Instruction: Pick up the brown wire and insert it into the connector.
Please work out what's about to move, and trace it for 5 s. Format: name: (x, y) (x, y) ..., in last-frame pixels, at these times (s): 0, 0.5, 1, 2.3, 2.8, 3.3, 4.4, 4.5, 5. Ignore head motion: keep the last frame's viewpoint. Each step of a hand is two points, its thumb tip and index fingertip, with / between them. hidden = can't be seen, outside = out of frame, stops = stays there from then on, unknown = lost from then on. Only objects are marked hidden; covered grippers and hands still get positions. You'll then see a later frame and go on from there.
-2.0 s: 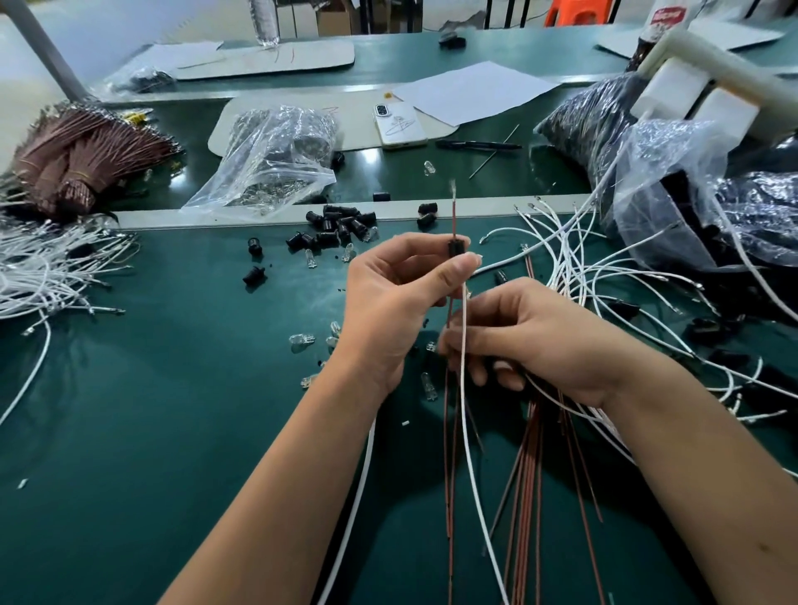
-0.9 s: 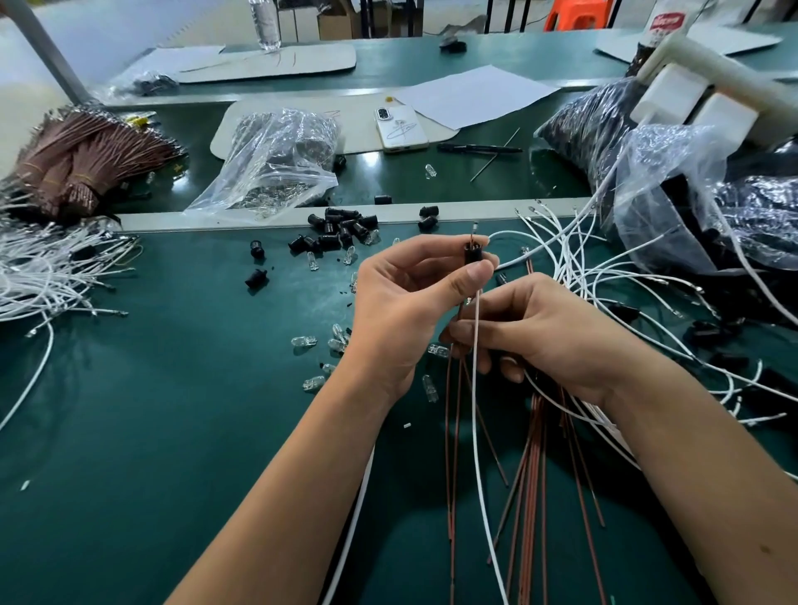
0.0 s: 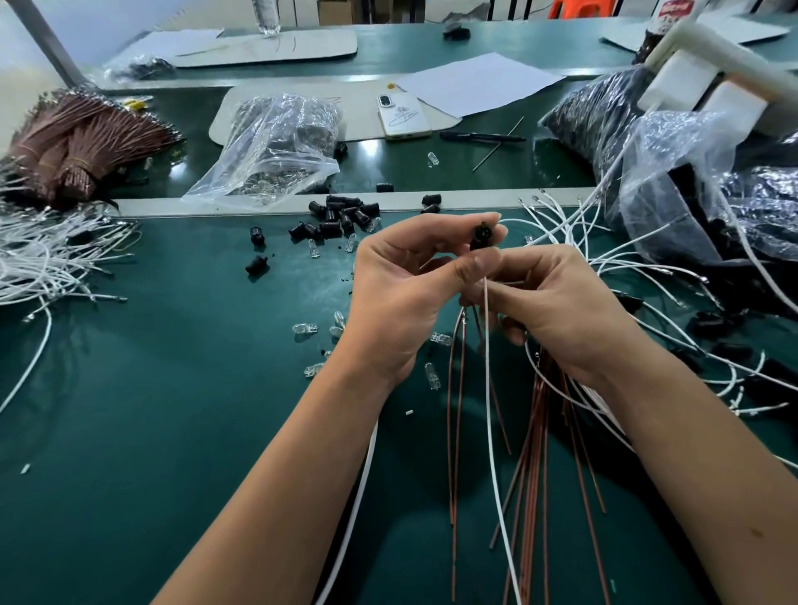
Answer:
black socket connector: (481, 237) (478, 231) (488, 228) (483, 219) (457, 224) (463, 247) (470, 250) (473, 243) (473, 228)
brown wire: (484, 349) (482, 345) (486, 342) (490, 349) (487, 360) (471, 384) (481, 389) (477, 388) (476, 381)
white wire: (490, 430) (499, 439) (488, 436) (483, 434) (474, 433) (465, 434) (506, 433) (501, 432) (495, 431)
left hand: (494, 263)/(494, 231) (496, 261)/(493, 227) (488, 253)/(497, 233) (481, 247)/(487, 220) (463, 242)/(471, 237) (460, 237)/(472, 251) (469, 245)/(470, 246) (478, 245)/(473, 241) (466, 249)/(467, 233)
right hand: (464, 282)/(456, 286) (479, 266)/(471, 264) (481, 263)/(468, 262) (482, 262)/(474, 258) (469, 273)/(471, 280) (472, 267)/(471, 287) (472, 272)/(465, 286) (473, 270)/(464, 281) (477, 269)/(463, 274)

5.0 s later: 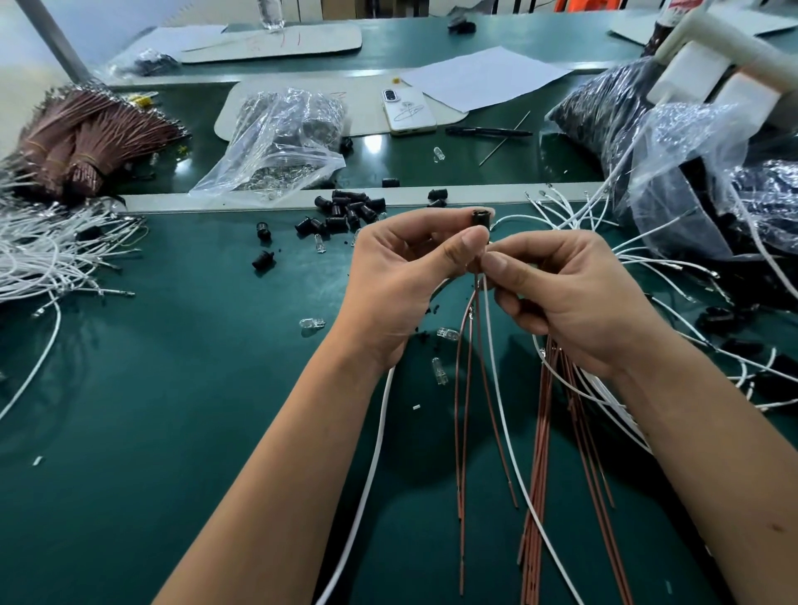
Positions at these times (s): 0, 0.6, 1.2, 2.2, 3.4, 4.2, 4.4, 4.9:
black socket connector: (481, 221) (480, 215) (484, 215) (486, 220) (494, 218) (495, 220) (500, 224) (510, 233)
brown wire: (484, 374) (486, 367) (493, 367) (523, 364) (518, 356) (526, 353) (523, 353) (513, 349)
white wire: (504, 424) (506, 423) (512, 423) (533, 420) (538, 418) (538, 418) (540, 422) (540, 424)
left hand: (474, 242)/(475, 226) (477, 239)/(477, 208) (483, 238)/(484, 217) (482, 234)/(498, 224) (490, 239)/(496, 217) (493, 243)/(494, 221) (494, 250)/(503, 231) (509, 261)/(504, 200)
right hand: (486, 262)/(471, 267) (485, 264)/(469, 266) (490, 254)/(484, 260) (486, 261)/(480, 265) (492, 256)/(487, 254) (492, 257)/(491, 259) (494, 255)/(493, 250) (503, 255)/(500, 249)

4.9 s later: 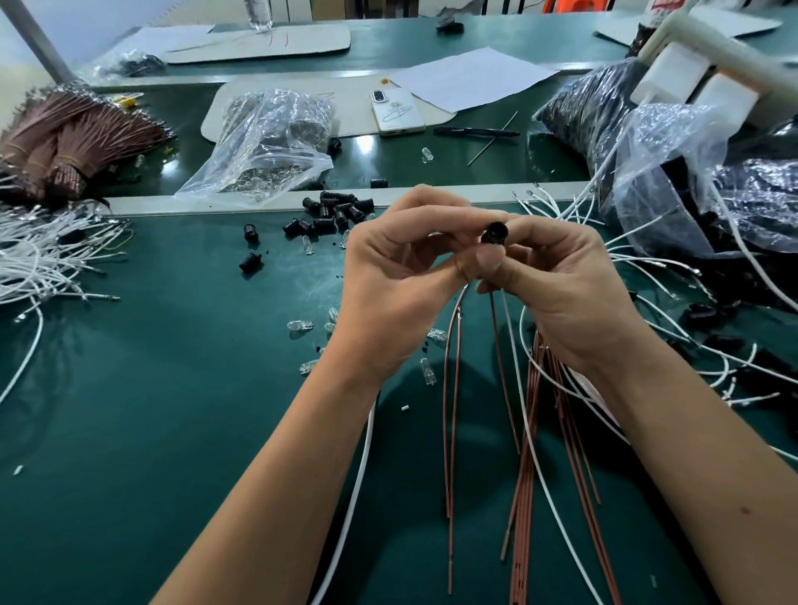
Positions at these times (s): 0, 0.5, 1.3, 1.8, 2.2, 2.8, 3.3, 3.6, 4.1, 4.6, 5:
black socket connector: (495, 233) (491, 245) (480, 235) (462, 234) (465, 241) (460, 239) (461, 225) (462, 225) (469, 224) (466, 225) (460, 223)
brown wire: (499, 349) (498, 353) (500, 352) (537, 353) (534, 356) (507, 362) (509, 359) (502, 358) (497, 356) (512, 355) (494, 358)
white wire: (526, 424) (532, 427) (527, 424) (561, 425) (560, 424) (526, 424) (526, 421) (522, 420) (519, 418) (523, 417) (510, 417)
left hand: (495, 261)/(488, 201) (505, 269)/(496, 217) (491, 260)/(481, 214) (457, 225)/(457, 240) (460, 228)/(465, 249) (451, 226)/(456, 237) (471, 242)/(464, 239) (470, 243)/(459, 235) (475, 243)/(469, 233) (473, 242)/(468, 238) (468, 239)/(460, 217)
right hand: (486, 256)/(484, 249) (481, 257)/(478, 245) (469, 261)/(465, 255) (473, 256)/(474, 263) (473, 260)/(475, 274) (469, 254)/(470, 256) (474, 244)/(473, 248) (472, 245)/(470, 251) (470, 253)/(467, 260) (473, 253)/(472, 255) (474, 249)/(466, 254)

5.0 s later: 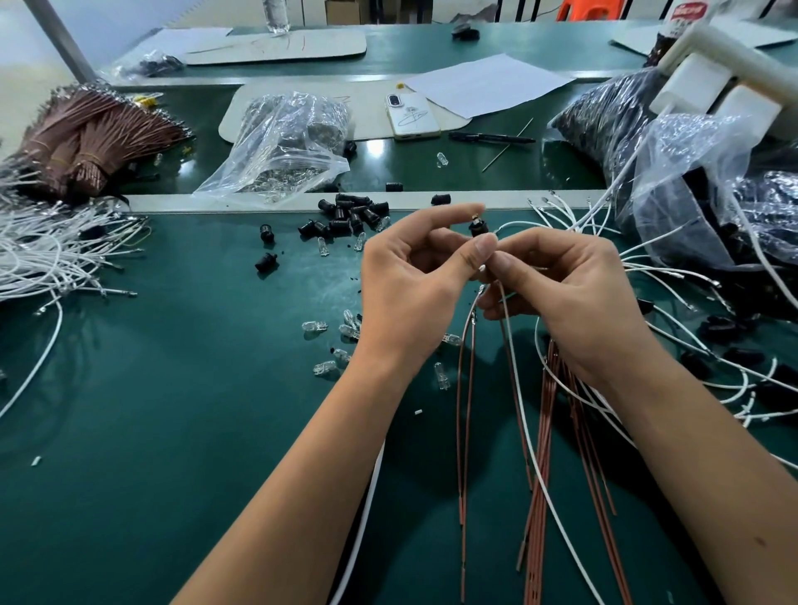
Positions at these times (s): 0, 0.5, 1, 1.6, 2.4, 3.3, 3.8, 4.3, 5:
black socket connector: (479, 228) (479, 238) (477, 237) (469, 245) (469, 257) (477, 228) (471, 247) (472, 248) (465, 273)
brown wire: (510, 364) (539, 368) (525, 368) (516, 374) (505, 379) (500, 366) (502, 379) (495, 380) (503, 399)
white wire: (525, 424) (545, 430) (537, 430) (527, 431) (518, 435) (517, 425) (516, 431) (509, 430) (519, 443)
left hand: (486, 245)/(479, 222) (467, 229)/(468, 228) (459, 229)/(462, 233) (453, 230)/(458, 240) (455, 237)/(458, 245) (486, 242)/(473, 245) (460, 232)/(461, 240) (463, 230)/(466, 242) (453, 248)/(455, 255)
right hand: (492, 255)/(483, 259) (487, 259)/(486, 266) (489, 254)/(489, 268) (476, 266)/(473, 275) (469, 275)/(466, 281) (478, 261)/(471, 275) (475, 268)/(472, 277) (474, 269)/(468, 280) (462, 287)/(467, 305)

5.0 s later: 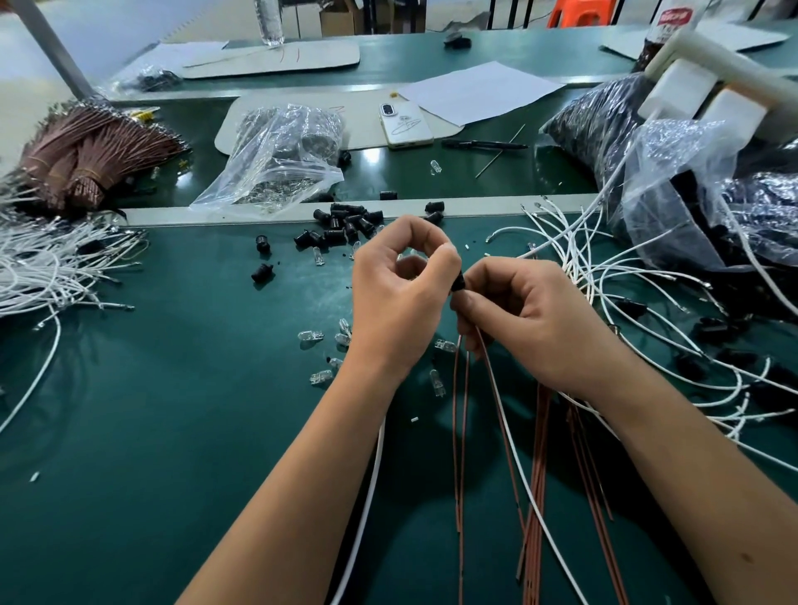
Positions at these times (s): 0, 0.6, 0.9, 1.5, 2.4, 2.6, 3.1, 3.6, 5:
black socket connector: (458, 281) (468, 246) (469, 236) (480, 236) (475, 245) (477, 244) (487, 247) (483, 246) (459, 263)
brown wire: (497, 405) (501, 390) (495, 378) (480, 372) (477, 372) (480, 376) (510, 375) (516, 380) (540, 373)
white wire: (514, 449) (514, 434) (510, 434) (509, 434) (507, 441) (507, 441) (520, 440) (524, 436) (544, 442)
left hand: (445, 257)/(447, 264) (468, 248)/(463, 256) (469, 244)/(464, 244) (477, 256)/(473, 242) (487, 275)/(472, 246) (496, 273)/(481, 246) (504, 275)/(487, 250) (500, 273)/(482, 250) (461, 245)/(459, 262)
right hand: (455, 294)/(460, 312) (467, 277)/(465, 295) (463, 277)/(464, 291) (469, 275)/(475, 280) (467, 275)/(476, 290) (469, 280)/(473, 288) (475, 276)/(478, 276) (474, 282)/(481, 291) (472, 291)/(477, 305)

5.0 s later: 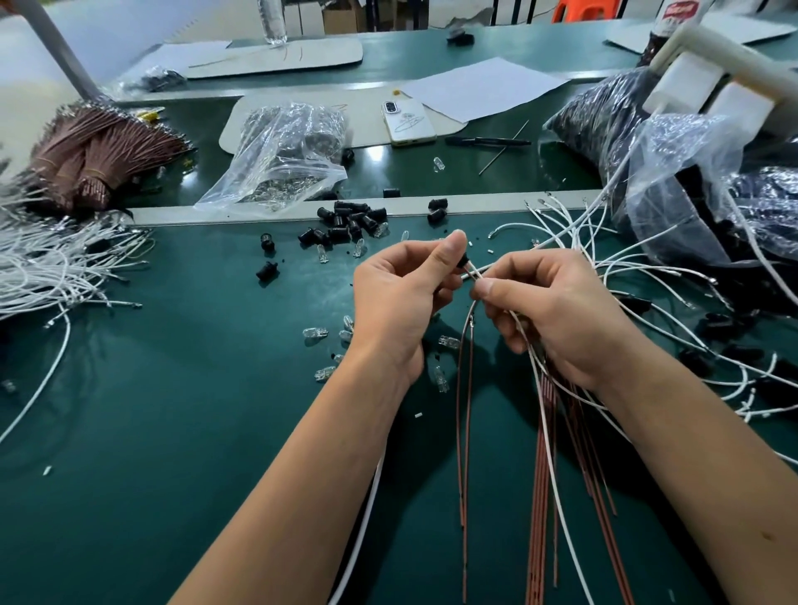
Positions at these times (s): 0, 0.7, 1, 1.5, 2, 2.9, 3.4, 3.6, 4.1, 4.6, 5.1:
black socket connector: (461, 259) (426, 220) (461, 245) (459, 252) (473, 256) (484, 269) (491, 267) (489, 265) (487, 271) (484, 272) (486, 260)
brown wire: (542, 368) (512, 342) (493, 387) (489, 361) (482, 386) (397, 398) (397, 405) (396, 405) (397, 405) (395, 404) (411, 390)
white wire: (546, 437) (502, 423) (481, 434) (486, 432) (454, 435) (427, 443) (432, 444) (430, 443) (427, 443) (427, 442) (437, 440)
small clear bulb: (449, 342) (449, 342) (446, 339) (495, 248) (495, 247) (497, 261) (499, 259) (496, 256) (495, 259) (494, 261) (498, 250)
left hand: (464, 242)/(461, 259) (448, 240)/(437, 231) (475, 275)/(470, 243) (476, 279)/(473, 247) (480, 277)/(485, 246) (486, 289)/(479, 270) (489, 289)/(485, 273) (486, 283)/(481, 271) (486, 290)/(480, 275) (489, 291)/(480, 275) (490, 281)/(480, 265)
right hand: (474, 288)/(480, 301) (483, 257)/(467, 295) (442, 345)/(457, 334) (499, 251)/(502, 250) (502, 245)/(498, 239) (497, 261)/(494, 264) (502, 255)/(499, 262) (500, 253)/(500, 258) (497, 263)/(496, 268) (495, 263)/(493, 268) (510, 240)/(498, 239)

